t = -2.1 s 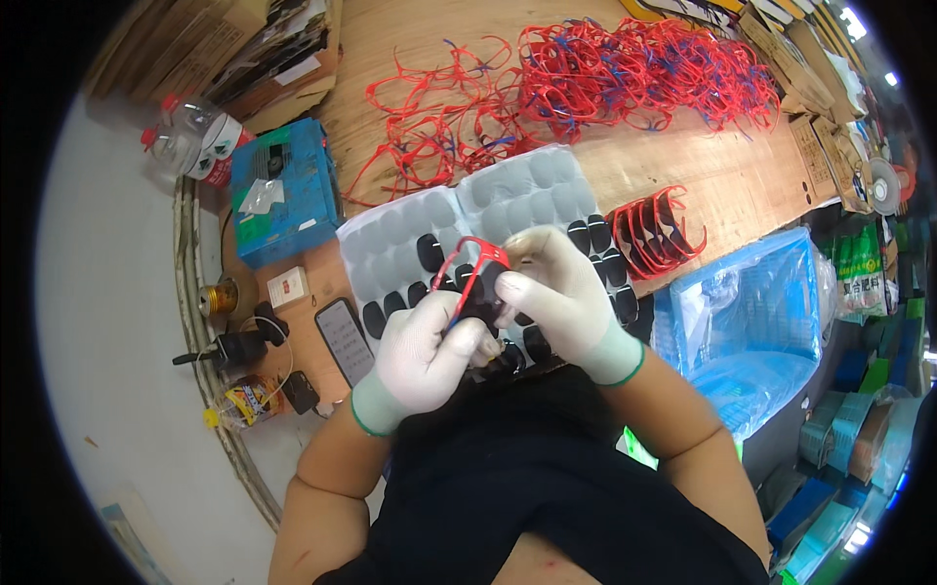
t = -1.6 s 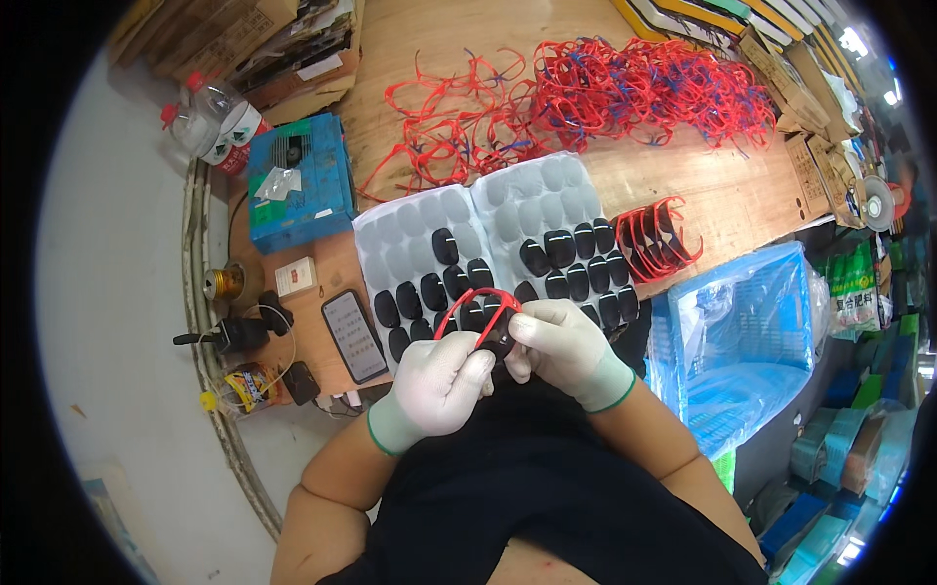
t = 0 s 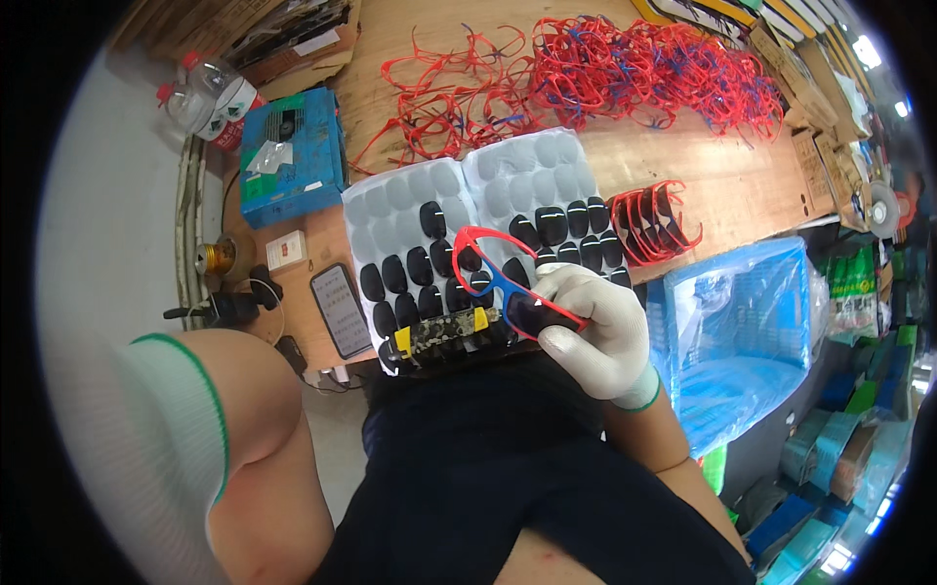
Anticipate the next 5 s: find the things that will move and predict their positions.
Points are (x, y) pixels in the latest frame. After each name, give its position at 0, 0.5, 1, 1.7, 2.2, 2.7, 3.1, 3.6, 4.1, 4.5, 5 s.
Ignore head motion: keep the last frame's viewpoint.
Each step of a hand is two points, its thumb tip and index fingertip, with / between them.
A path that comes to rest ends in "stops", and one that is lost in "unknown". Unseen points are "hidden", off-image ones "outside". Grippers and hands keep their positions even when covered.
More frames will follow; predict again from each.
red and blue sunglasses frame: (501, 284) (480, 302) (568, 231) (552, 259) (542, 274) (507, 287) (477, 300) (500, 296) (496, 315) (490, 272) (494, 273)
dark sunglass lens: (533, 314) (511, 336) (568, 282) (535, 300) (530, 311) hidden hidden hidden hidden hidden hidden
dark sunglass lens: (432, 219) (432, 219) (432, 219) (432, 219) (424, 218) (473, 299) (470, 321) (490, 320) (506, 347) (481, 284) (492, 287)
right hand: (543, 338)/(555, 329) (527, 353)/(539, 348) (564, 311)/(569, 241) (522, 318)/(533, 252) (521, 319)/(527, 261) (500, 336)/(490, 300) (505, 342)/(484, 345) (521, 338)/(505, 328) (519, 364)/(514, 354) (505, 316)/(500, 315) (512, 315)/(503, 324)

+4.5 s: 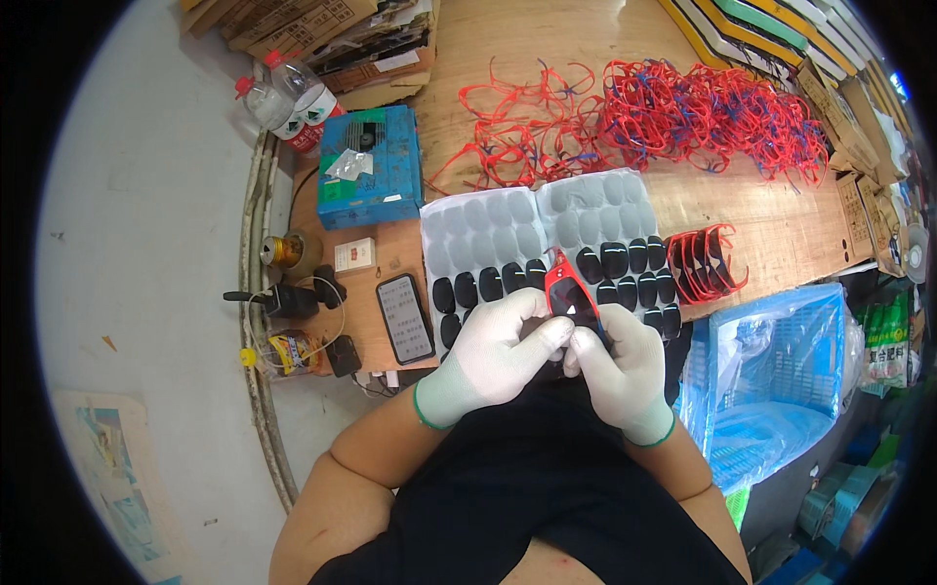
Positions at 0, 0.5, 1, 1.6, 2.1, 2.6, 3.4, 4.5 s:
red and blue sunglasses frame: (571, 292) (575, 294) (590, 305) (634, 261) (716, 254) (726, 257) stops
red and blue sunglasses frame: hidden hidden hidden hidden hidden hidden (515, 170) (549, 262)
dark sunglass lens: (570, 300) (580, 303) (595, 309) hidden hidden hidden hidden hidden
dark sunglass lens: (656, 252) (656, 252) (656, 252) (656, 252) (656, 252) (656, 252) (660, 272) hidden
left hand: (564, 324)/(568, 327) (568, 323)/(571, 330) (577, 326)/(578, 338) (557, 307)/(567, 295) (490, 165)/(481, 164) (469, 160)/(458, 164) (495, 189)/(499, 183) (497, 271)/(477, 218)
right hand: (579, 332)/(573, 332) (587, 332)/(576, 340) (589, 342)/(592, 338) (653, 293)/(652, 284) (723, 251)/(719, 256) (659, 256)/(669, 246) (655, 270)/(657, 260) (575, 324)/(579, 313)

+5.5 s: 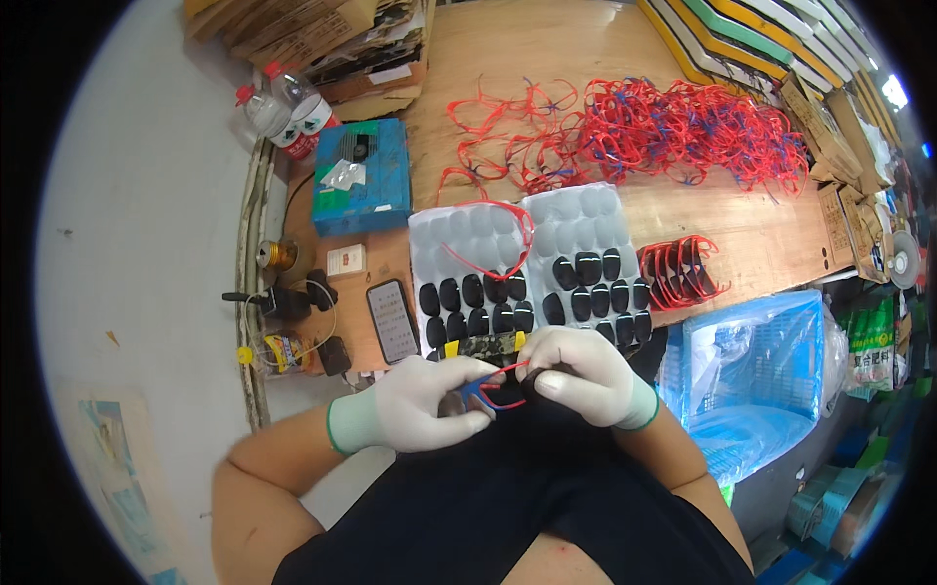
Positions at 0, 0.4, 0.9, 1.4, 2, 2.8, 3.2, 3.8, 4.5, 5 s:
red and blue sunglasses frame: (486, 389) (518, 317) (527, 337) (536, 353) (544, 352) (546, 364) (517, 421) (551, 352) (472, 352) (485, 342)
dark sunglass lens: (536, 380) (582, 312) (544, 343) (538, 365) (544, 366) (539, 376) (511, 427) (535, 386) hidden hidden
dark sunglass lens: (429, 298) (429, 298) (429, 298) (429, 298) (429, 298) (429, 298) (429, 298) (407, 297) (461, 362) (474, 347)
left hand: (482, 417)/(492, 382) (511, 357)/(523, 340) (520, 365)/(524, 349) (515, 381)/(525, 372) (518, 376)/(528, 370) (522, 395)/(532, 359) (497, 443)/(494, 430) (410, 295)/(400, 296) (442, 348)/(471, 343) (457, 332)/(473, 329)
right hand: (542, 387)/(540, 379) (589, 326)/(583, 310) (559, 349)/(560, 318) (562, 356)/(536, 362) (563, 369)/(548, 375) (544, 391)/(555, 352) (517, 442)/(524, 412) (542, 405)/(535, 342) (491, 389)/(478, 385) (499, 378)/(500, 369)

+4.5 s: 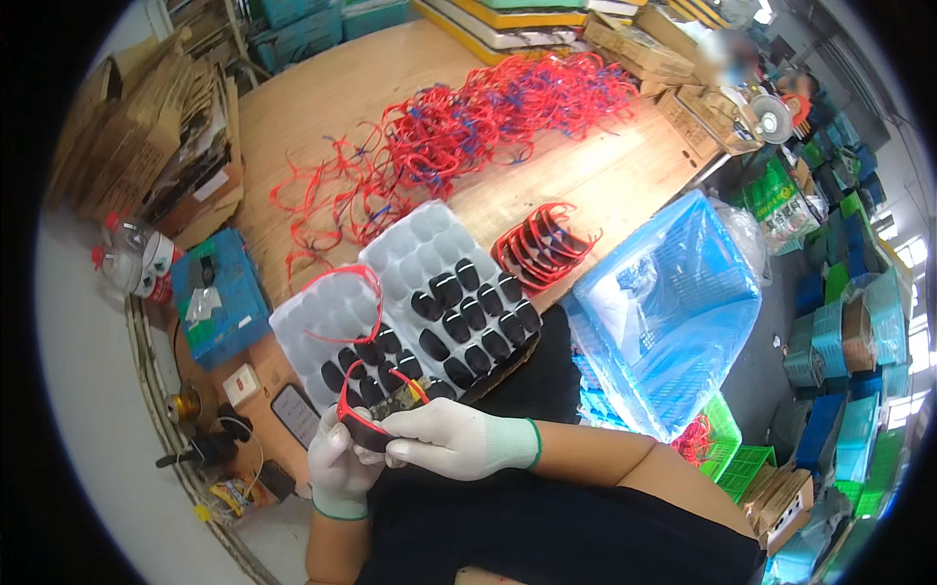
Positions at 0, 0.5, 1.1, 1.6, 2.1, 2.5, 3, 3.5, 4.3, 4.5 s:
red and blue sunglasses frame: (366, 421) (372, 406) (373, 392) (371, 417) (377, 380) (392, 374) (389, 384) (387, 397) (387, 356) (401, 358)
dark sunglass lens: (365, 434) (370, 416) (373, 402) (370, 427) (382, 391) (399, 387) (392, 398) (388, 413) (387, 371) (403, 370)
left hand: (338, 429)/(364, 413) (344, 409)/(358, 398) (363, 408)/(366, 400) (372, 437)/(378, 436) (372, 398)/(391, 378) (390, 396)/(400, 356) (408, 424)/(397, 401) (406, 433)/(392, 412) (403, 385)/(393, 361) (409, 395)/(409, 377)
right hand: (398, 448)/(388, 449) (400, 434)/(397, 425) (400, 420)/(399, 408) (392, 451)/(402, 443) (406, 399)/(403, 410) (417, 391)/(406, 385) (411, 396)/(412, 410) (409, 413)/(410, 421) (409, 367)/(418, 380) (422, 370)/(411, 377)

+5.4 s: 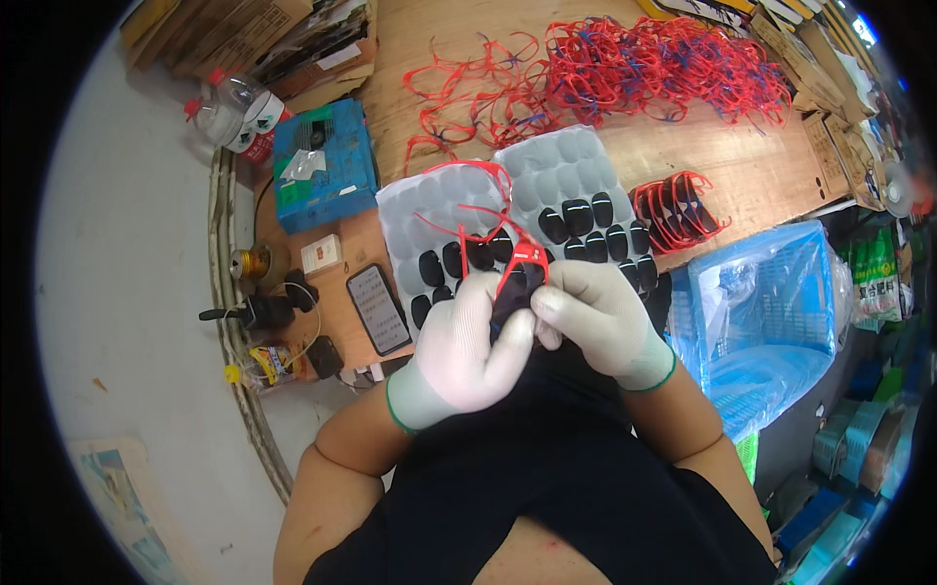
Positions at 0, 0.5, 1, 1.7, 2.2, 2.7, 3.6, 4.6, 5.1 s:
red and blue sunglasses frame: (518, 281) (516, 259) (485, 335) (499, 364) (541, 347) (547, 316) (492, 303) (517, 303) (511, 328)
dark sunglass lens: hidden hidden hidden hidden (512, 372) (531, 354) hidden hidden hidden
dark sunglass lens: (515, 292) hidden hidden (489, 333) (487, 306) (500, 302) (485, 315) (497, 301) (488, 324)
left hand: (523, 316)/(520, 290) (462, 275)/(488, 284) (535, 353)/(544, 339) (510, 346)/(521, 324) (476, 284)/(491, 248) (488, 305)/(496, 278) (456, 305)/(480, 293) (490, 319)/(497, 315) (463, 328)/(481, 322)
right hand: (537, 298)/(533, 323) (532, 308)/(526, 291) (507, 317)/(475, 308) (496, 337)/(485, 307) (529, 329)/(478, 293) (512, 321)/(479, 292) (515, 340)/(496, 339) (514, 327)/(524, 327) (503, 351)/(529, 346)

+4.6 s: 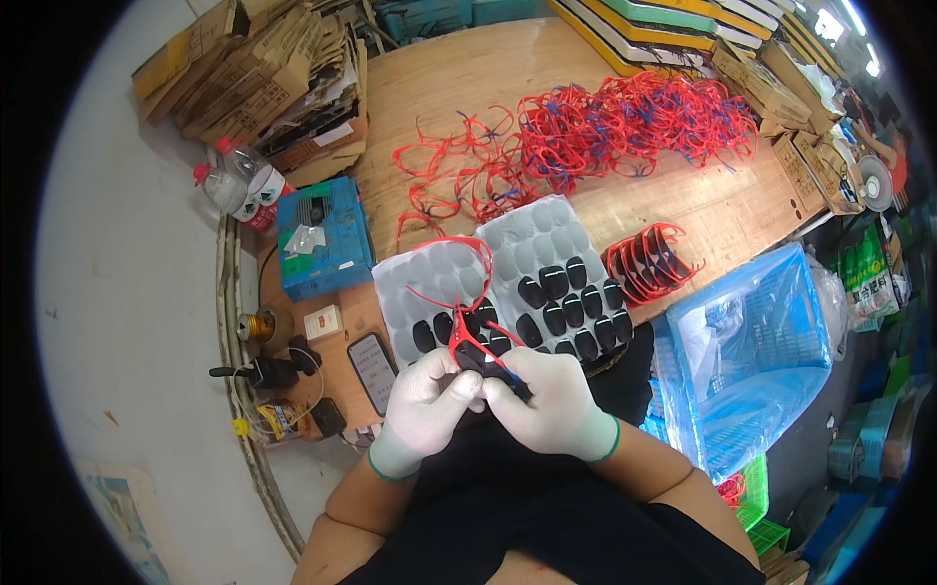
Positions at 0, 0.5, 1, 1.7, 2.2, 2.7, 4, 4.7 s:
red and blue sunglasses frame: (483, 360) (477, 380) (521, 340) (691, 223) (671, 236) (664, 251) stops
red and blue sunglasses frame: (480, 257) (480, 257) (480, 257) (476, 263) (422, 271) (438, 327) (496, 367) (512, 395)
dark sunglass lens: (477, 361) (470, 380) (492, 345) hidden hidden hidden hidden hidden
dark sunglass lens: (577, 272) (577, 272) (577, 272) (577, 272) (577, 272) (577, 269) (501, 376) (504, 413)
left hand: (473, 376)/(479, 374) (449, 384)/(465, 379) (480, 354)/(494, 342) (480, 297)/(458, 299) (412, 292)/(425, 281) (443, 360)/(444, 302) (481, 395)/(493, 392) (507, 434)/(512, 405)
right hand: (492, 382)/(501, 381) (483, 402)/(506, 397) (510, 372)/(530, 361) (679, 228)/(681, 238) (667, 238)/(670, 238) (580, 277)/(585, 259) (514, 364)/(506, 383) (516, 409)/(523, 362)

